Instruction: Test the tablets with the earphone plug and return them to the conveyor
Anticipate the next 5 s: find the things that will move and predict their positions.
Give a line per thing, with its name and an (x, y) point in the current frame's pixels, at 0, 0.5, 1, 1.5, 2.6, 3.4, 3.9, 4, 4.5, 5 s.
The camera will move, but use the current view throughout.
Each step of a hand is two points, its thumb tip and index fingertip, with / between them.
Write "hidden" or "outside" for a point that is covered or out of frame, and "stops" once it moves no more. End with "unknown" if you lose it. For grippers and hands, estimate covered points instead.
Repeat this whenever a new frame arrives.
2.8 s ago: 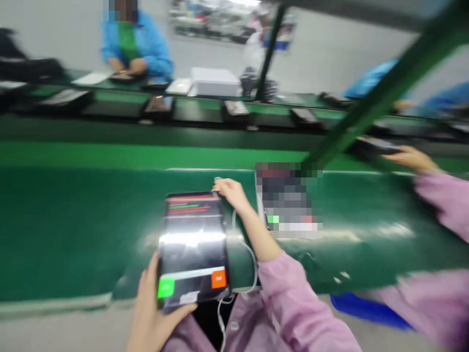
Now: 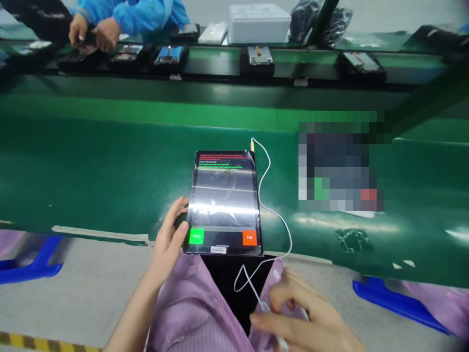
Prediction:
white earphones with yellow plug: hidden (292, 242) (284, 228) (283, 224) stops
left hand: (184, 221)/(182, 199) (187, 224)/(182, 202) (210, 250)/(185, 203) (214, 258)/(185, 202) (210, 248)/(187, 204) (193, 236)/(185, 205) stops

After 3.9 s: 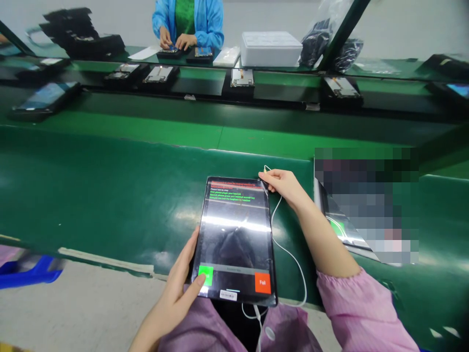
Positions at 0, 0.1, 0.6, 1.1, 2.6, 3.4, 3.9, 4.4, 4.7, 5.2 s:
left hand: (199, 270)/(193, 235) (198, 270)/(193, 235) (200, 273)/(193, 236) (201, 270)/(194, 234) (200, 248)/(204, 220) (200, 248)/(202, 219) (214, 257)/(203, 217) (206, 268)/(202, 222) (207, 271)/(202, 224) (203, 243)/(211, 219)
right hand: (255, 173)/(261, 180) (255, 173)/(261, 180) (254, 174)/(262, 180) (252, 174)/(263, 180) (264, 179)/(264, 170) stops

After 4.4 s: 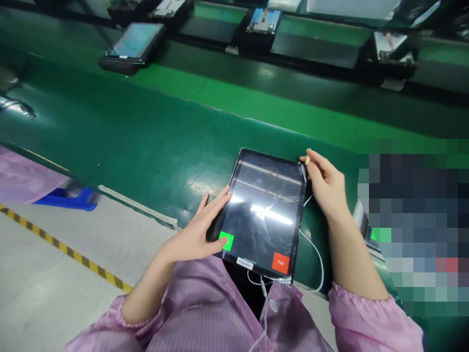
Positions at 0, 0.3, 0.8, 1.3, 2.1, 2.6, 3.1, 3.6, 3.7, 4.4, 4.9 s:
left hand: (227, 235)/(232, 192) (227, 238)/(232, 194) (227, 213)/(240, 191) (225, 223)/(241, 200) (229, 197)/(235, 172) unknown
right hand: (306, 161)/(303, 151) (306, 162)/(303, 151) (306, 162)/(303, 152) (306, 161)/(303, 152) (325, 201)/(326, 193) (319, 203)/(322, 198) (323, 197)/(322, 193) (319, 197)/(318, 195) (318, 197)/(317, 194) (315, 200)/(317, 195) (306, 196)/(291, 207)

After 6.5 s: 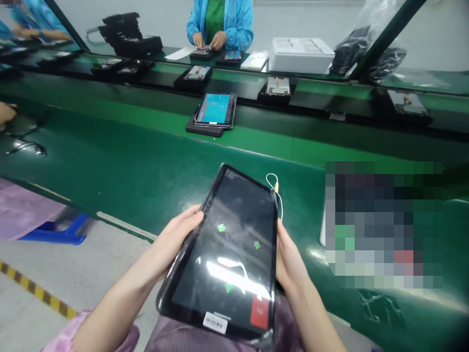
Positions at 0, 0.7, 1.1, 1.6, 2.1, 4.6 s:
black tablet with dark test screen: (229, 254) (235, 243) (235, 237) (250, 250) (272, 236) (372, 141)
white earphones with yellow plug: (281, 207) (300, 270) (295, 267) (302, 272) hidden (447, 323)
black tablet on a black foam pad: (216, 110) (216, 110) (216, 110) (216, 110) (216, 110) (273, 150)
left hand: (207, 210)/(214, 205) (209, 221)/(216, 211) (210, 213)/(213, 200) (217, 231)/(214, 212) (244, 222)/(237, 195) (253, 168)/(247, 160)
right hand: (275, 215)/(252, 216) (284, 179)/(272, 184) (274, 181)/(269, 183) (279, 169)/(278, 179) unknown

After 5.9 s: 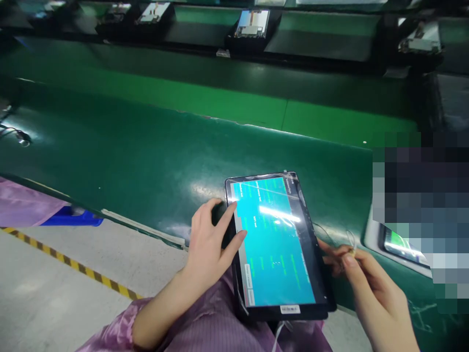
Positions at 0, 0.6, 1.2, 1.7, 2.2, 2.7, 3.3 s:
white earphones with yellow plug: (343, 246) (360, 274) (340, 271) (351, 276) (351, 275) (353, 278) (360, 291)
black tablet on a black foam pad: (277, 244) (276, 244) (282, 253) (281, 249) (280, 246) (286, 248) (299, 240)
left hand: (238, 229)/(235, 205) (254, 274)/(236, 226) (263, 325)/(235, 250) (260, 309)/(231, 258) (266, 307)/(225, 255) (275, 314)/(226, 255) (275, 291)/(243, 241)
right hand: (340, 253)/(330, 257) (358, 202)/(351, 197) (303, 142)/(305, 155) (291, 146)/(298, 156) (283, 156)/(291, 163) (292, 158)/(297, 167) (330, 201)/(315, 186)

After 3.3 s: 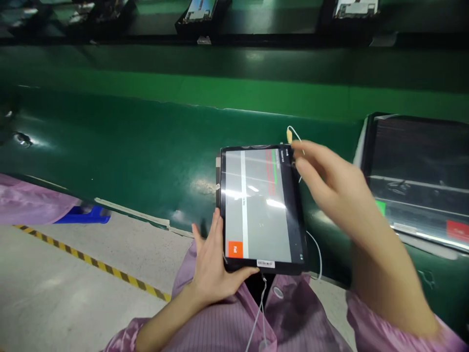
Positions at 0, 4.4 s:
left hand: (254, 263)/(218, 216) (229, 202)/(241, 182)

